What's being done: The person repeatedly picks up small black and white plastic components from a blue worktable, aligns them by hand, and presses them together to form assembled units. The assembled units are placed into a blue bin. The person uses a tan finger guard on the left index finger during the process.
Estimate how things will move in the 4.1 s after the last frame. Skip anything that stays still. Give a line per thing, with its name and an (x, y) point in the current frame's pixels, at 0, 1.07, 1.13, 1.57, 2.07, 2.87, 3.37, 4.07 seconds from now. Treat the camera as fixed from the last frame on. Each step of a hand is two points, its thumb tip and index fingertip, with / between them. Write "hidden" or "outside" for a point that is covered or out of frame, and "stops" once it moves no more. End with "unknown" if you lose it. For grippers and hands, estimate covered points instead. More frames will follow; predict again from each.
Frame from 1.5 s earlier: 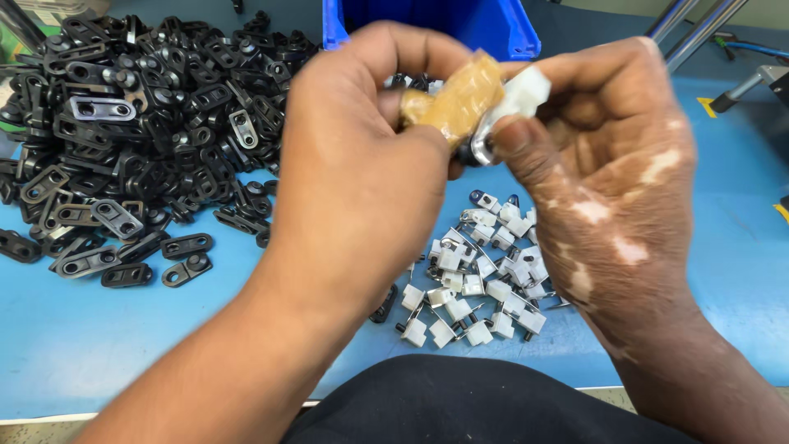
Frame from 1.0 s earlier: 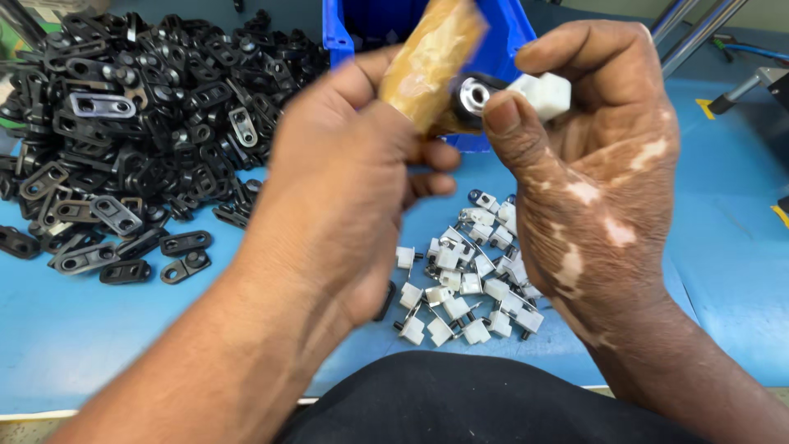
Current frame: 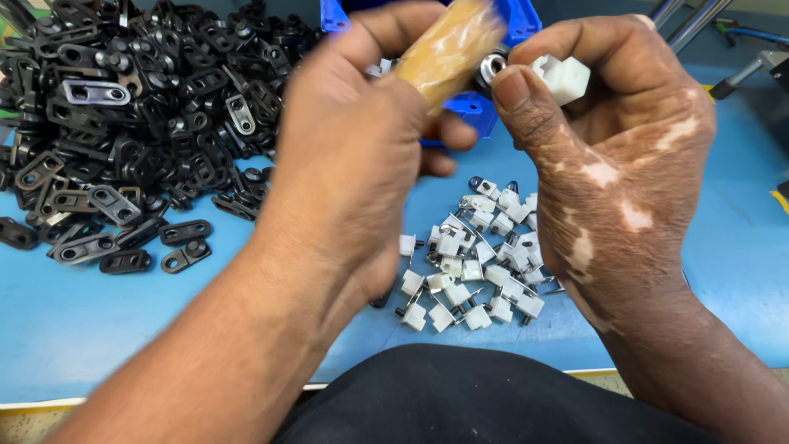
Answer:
white plastic block with metal tab: (560, 79) (550, 132) (555, 138) (516, 137) hidden hidden hidden hidden
black oval plastic link: (496, 69) (550, 96) (584, 89) hidden hidden hidden hidden hidden
white plastic block with metal tab: (407, 245) (407, 245) (407, 245) (407, 245) (407, 245) (483, 145) (485, 109) (513, 46)
black oval plastic link: hidden hidden hidden hidden hidden (421, 157) (456, 114) (486, 124)
left hand: (446, 87)/(448, 31) (511, 97)/(513, 59) (506, 114)/(516, 66) (429, 155)/(441, 114) (371, 253)/(358, 230) (384, 157)/(408, 153) (436, 119)/(457, 138) (466, 99)/(475, 38)
right hand: (492, 73)/(519, 65) (498, 171)/(594, 98) (494, 177)/(591, 107) (463, 176)/(514, 126) (415, 228)/(426, 197) (485, 162)/(487, 136) (481, 141)/(480, 97) (508, 89)/(516, 51)

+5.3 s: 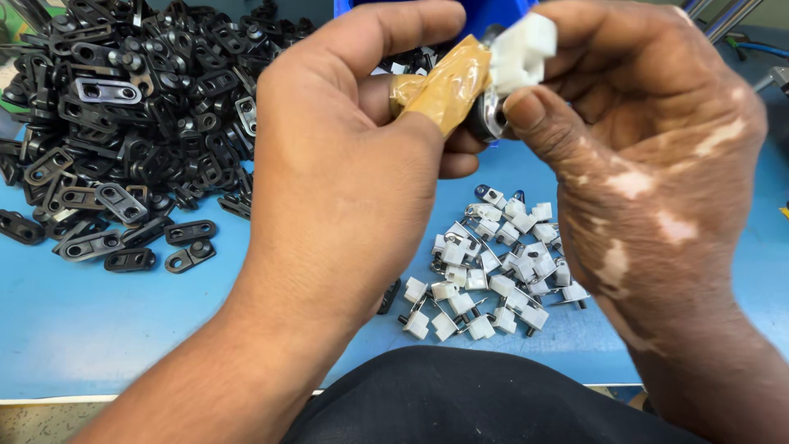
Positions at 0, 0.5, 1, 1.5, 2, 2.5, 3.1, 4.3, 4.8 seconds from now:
white plastic block with metal tab: (520, 54) hidden (595, 82) (535, 115) (490, 153) (483, 135) hidden hidden hidden
black oval plastic link: (481, 111) (502, 95) (492, 93) (482, 91) (484, 102) (485, 113) hidden hidden hidden
white plastic block with metal tab: hidden hidden hidden hidden hidden hidden hidden (456, 146) (478, 96)
black oval plastic link: hidden hidden hidden hidden hidden hidden hidden (432, 177) (473, 151)
left hand: (460, 87)/(476, 7) (468, 98)/(467, 68) (488, 58)/(483, 9) (414, 144)/(438, 60) (468, 104)/(468, 51) (437, 121)/(463, 50) (392, 256)/(375, 236) (403, 151)/(422, 165) (461, 117)/(454, 79)
right hand: (510, 86)/(538, 40) (523, 85)/(581, 26) (529, 94)/(557, 70) (495, 113)/(517, 82) (451, 175)/(524, 118) (439, 181)/(517, 122) (485, 142)/(494, 118) (455, 168)/(457, 138) (472, 120)/(465, 85)

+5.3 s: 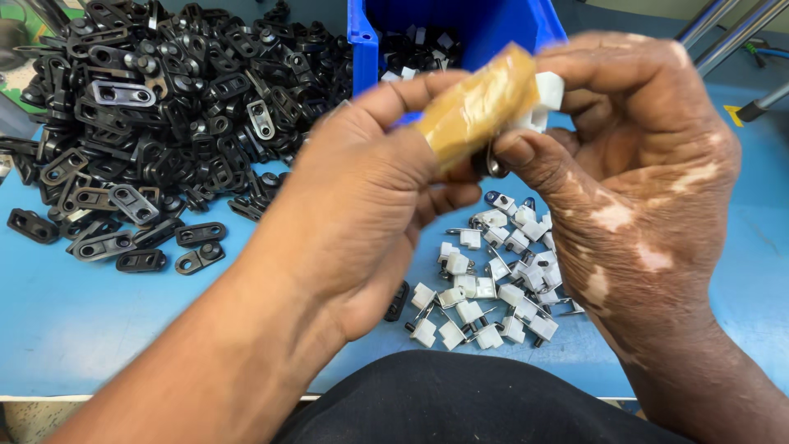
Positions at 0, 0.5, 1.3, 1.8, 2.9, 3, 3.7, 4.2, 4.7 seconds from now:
white plastic block with metal tab: (542, 99) (557, 103) (566, 127) (511, 166) hidden hidden hidden hidden hidden
black oval plastic link: (486, 158) (495, 138) (513, 105) hidden hidden hidden hidden hidden hidden
white plastic block with metal tab: (470, 238) (470, 238) (470, 238) (470, 238) (470, 238) (474, 237) hidden (498, 179) (500, 127)
black oval plastic link: hidden hidden hidden hidden hidden (386, 205) (433, 201) (460, 169) (484, 157)
left hand: (470, 130)/(474, 100) (473, 107)/(470, 86) (476, 124)/(480, 62) (493, 135)/(497, 96) (385, 243)/(396, 218) (371, 218)/(382, 187) (404, 204)/(426, 176) (423, 177)/(454, 176) (446, 158)/(460, 116)
right hand: (497, 125)/(546, 67) (527, 125)/(572, 82) (524, 133)/(543, 100) (476, 183)/(542, 126) (463, 253)/(455, 229) (466, 245)/(469, 223) (464, 197)/(476, 164) (491, 183)/(484, 139) (494, 149)/(500, 114)

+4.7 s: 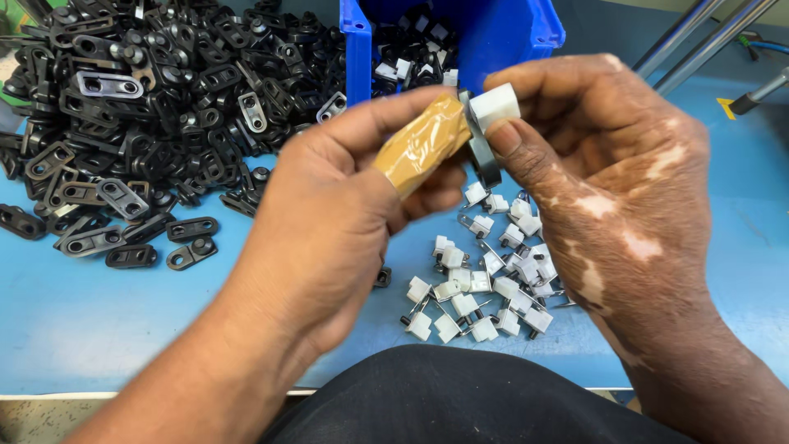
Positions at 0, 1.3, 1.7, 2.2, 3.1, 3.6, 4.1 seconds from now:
black oval plastic link: (478, 146) (460, 152) (469, 187) (479, 95) (492, 121) (500, 136) hidden
left hand: (439, 147)/(454, 104) (431, 155)/(446, 140) (449, 152)/(453, 113) (446, 49)/(447, 34) (468, 65)/outside (447, 141)/(459, 83) (462, 164)/(447, 112)
right hand: (488, 137)/(494, 102) (479, 179)/(509, 111) (477, 164)/(528, 94) (500, 94)/(544, 55) (472, 166)/(529, 126) (444, 208)/(531, 132) (446, 193)/(521, 126)

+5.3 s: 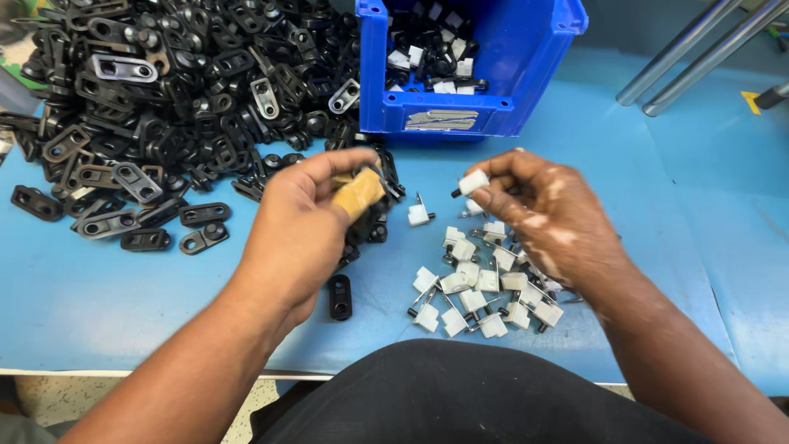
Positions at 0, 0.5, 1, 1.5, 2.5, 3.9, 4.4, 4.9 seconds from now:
white plastic block with metal tab: (472, 184) (497, 140) (498, 149) (572, 132) (710, 110) (534, 101) (492, 144) (478, 150)
black oval plastic link: (385, 183) (427, 178) (469, 180) (539, 147) (635, 148) (486, 74) (473, 105) (458, 138)
left hand: (368, 198)/(385, 159) (422, 151)/(437, 116) (431, 162)/(464, 146) (512, 131)/(539, 133) (667, 83)/(654, 73) (467, 62)/(467, 9) (471, 91)/(480, 29) (426, 153)/(435, 135)
right hand: (476, 201)/(476, 188) (493, 148)/(496, 125) (495, 171)/(505, 134) (576, 153)/(574, 111) (683, 132)/(738, 91) (491, 95)/(515, 60) (442, 172)/(527, 107) (451, 204)/(467, 141)

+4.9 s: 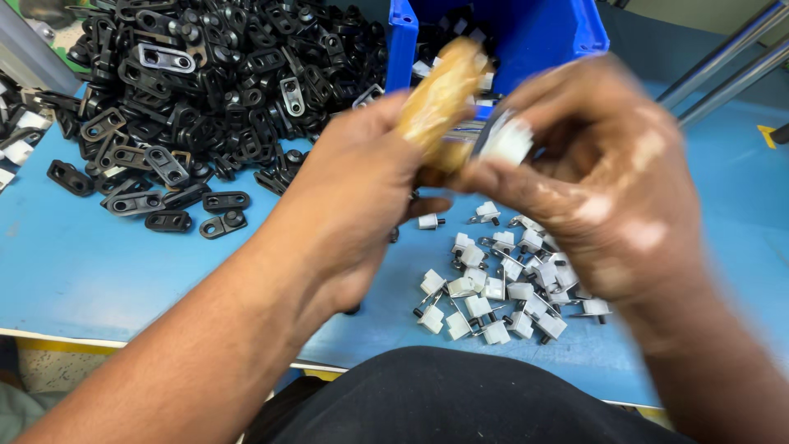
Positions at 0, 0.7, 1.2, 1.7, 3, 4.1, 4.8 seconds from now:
white plastic block with metal tab: (428, 221) (428, 221) (440, 191) (436, 163) hidden hidden hidden
black oval plastic link: hidden hidden (383, 223) (404, 185) (277, 178) (654, 270) outside
left hand: (452, 149)/(460, 135) (400, 225)/(398, 205) (368, 204)/(375, 183) (382, 185)/(405, 173) (259, 153)/(273, 118) (613, 275)/(579, 237) outside
right hand: (479, 188)/(495, 136) (427, 233)/(426, 197) (433, 200)/(428, 189) (429, 178)/(433, 157) (277, 173)/(289, 107) (682, 304)/(698, 254) outside/(1, 255)

